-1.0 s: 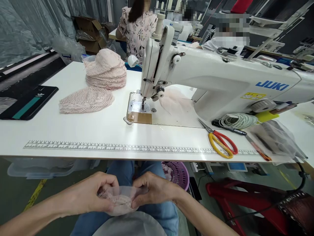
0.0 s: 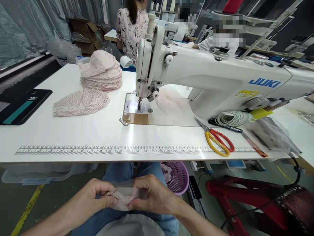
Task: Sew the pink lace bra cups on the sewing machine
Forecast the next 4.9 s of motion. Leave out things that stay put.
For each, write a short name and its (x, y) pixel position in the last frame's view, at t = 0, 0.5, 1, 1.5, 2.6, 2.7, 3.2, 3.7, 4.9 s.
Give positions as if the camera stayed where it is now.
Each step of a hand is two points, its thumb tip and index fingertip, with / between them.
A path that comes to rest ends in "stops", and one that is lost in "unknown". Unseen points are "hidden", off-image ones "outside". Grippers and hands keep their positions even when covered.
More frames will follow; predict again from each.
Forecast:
pink lace bra cup: (123, 198) (123, 201) (123, 204) (122, 204) (122, 205) (123, 206) (124, 209) (127, 210) (126, 206)
pink lace bra cup: (124, 198) (125, 201) (124, 204) (124, 204) (125, 203) (126, 205) (127, 207) (130, 209) (127, 204)
left hand: (121, 197)/(111, 207) (123, 200)/(115, 213) (123, 202)/(111, 215) (119, 210)/(118, 211) (126, 207)/(115, 218) (124, 206)/(116, 218) (125, 210)/(124, 215) (127, 207)/(123, 219) (120, 206)/(120, 207)
right hand: (127, 211)/(135, 204) (127, 218)/(132, 206) (126, 219)/(129, 209) (129, 217)/(134, 210) (125, 220)/(133, 211) (127, 217)/(133, 210) (127, 218)/(134, 212) (130, 210)/(131, 211) (127, 213)/(128, 199)

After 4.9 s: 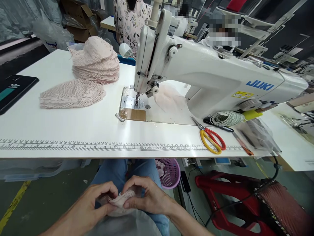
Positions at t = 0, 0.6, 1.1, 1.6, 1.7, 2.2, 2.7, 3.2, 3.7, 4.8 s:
pink lace bra cup: (120, 203) (113, 206) (107, 199) (76, 115) stops
pink lace bra cup: (122, 201) (121, 199) (118, 180) (134, 189) (131, 190) (134, 197) (135, 195) (136, 202) (138, 202) (137, 196)
left hand: (114, 203)/(114, 204) (112, 197)/(120, 190) unknown
right hand: (122, 211)/(123, 196) (122, 202)/(126, 191) (131, 193)/(135, 194) (139, 177)/(140, 176) (142, 183)/(141, 182) (135, 185)/(136, 185) (142, 184)/(141, 187) (156, 179)/(154, 183) (145, 192)/(141, 192) (137, 201)/(144, 202)

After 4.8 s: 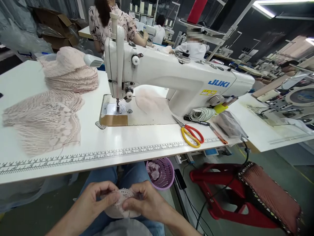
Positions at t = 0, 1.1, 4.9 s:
pink lace bra cup: (122, 203) (120, 200) (107, 109)
right hand: (120, 208)/(130, 208) (119, 198)/(126, 197) (117, 118)/(118, 113)

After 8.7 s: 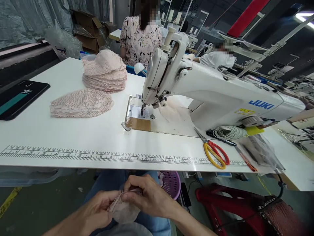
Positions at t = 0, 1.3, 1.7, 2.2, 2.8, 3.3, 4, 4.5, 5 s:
pink lace bra cup: (124, 208) (119, 220) (117, 224) (118, 216) (119, 211) (122, 217) (123, 217) (124, 224) (124, 222)
pink lace bra cup: (126, 208) (121, 220) (119, 223) (120, 216) (121, 212) (124, 216) (124, 218) (125, 224) (126, 222)
left hand: (120, 214)/(130, 210) (115, 217)/(108, 224) (117, 214)/(99, 224) (112, 221)/(111, 218) (119, 211)/(102, 215) (120, 209)/(107, 226) (121, 210)/(109, 224) (116, 217)/(110, 229) (121, 213)/(113, 229)
right hand: (121, 197)/(126, 198) outside/(130, 220) outside/(135, 219) outside/(134, 215) outside/(138, 222) outside/(135, 222) outside/(130, 221) outside/(138, 230) outside/(133, 230)

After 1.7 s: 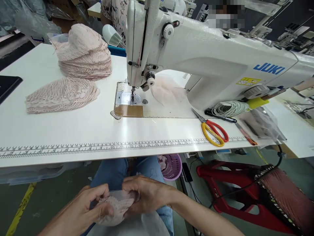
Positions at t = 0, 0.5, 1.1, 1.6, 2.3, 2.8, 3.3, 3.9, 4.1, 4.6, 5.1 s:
pink lace bra cup: (115, 208) (116, 200) (116, 196) (120, 201) (121, 201) (122, 206) stops
pink lace bra cup: (117, 206) (117, 200) (118, 197) (122, 200) (123, 201) (124, 206) stops
left hand: (115, 199)/(98, 209) (111, 205)/(110, 203) (117, 196)/(100, 201) (118, 194)/(107, 210) (118, 195)/(109, 208) (113, 202)/(110, 211) (118, 198)/(113, 212) (123, 199)/(122, 212) (118, 199)/(121, 208) (120, 202)/(115, 215) (116, 199)/(115, 209)
right hand: (119, 232)/(133, 201) (120, 223)/(131, 198) (120, 219)/(135, 203) (125, 223)/(133, 204) (127, 227)/(128, 203) outside/(137, 210) (134, 217)/(132, 211) (126, 228)/(129, 213) (126, 225)/(129, 212) (132, 215)/(132, 213) (134, 235)/(131, 211)

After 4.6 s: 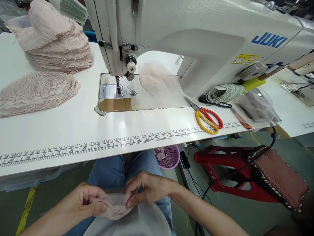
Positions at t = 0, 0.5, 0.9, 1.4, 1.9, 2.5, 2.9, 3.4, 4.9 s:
pink lace bra cup: (115, 205) (114, 204) (113, 204) (115, 204) (115, 201) (112, 203) (112, 205) (106, 209) (106, 209)
pink lace bra cup: (117, 205) (116, 204) (115, 203) (117, 204) (117, 200) (114, 202) (114, 204) (108, 208) (108, 208)
left hand: (111, 201)/(109, 213) (107, 200)/(108, 208) (103, 197)/(105, 208) (108, 199)/(108, 210) (113, 210)/(113, 208) (110, 210)/(112, 211) (113, 206)/(109, 216) (100, 210)/(97, 223) (107, 208)/(104, 219)
right hand: (123, 214)/(125, 210) (126, 234)/(125, 208) (128, 209)/(127, 207) (125, 221)/(124, 208) (124, 213)/(126, 205) (119, 211)/(125, 206) (120, 219)/(122, 208) (115, 224)/(118, 213) (113, 220)/(117, 210)

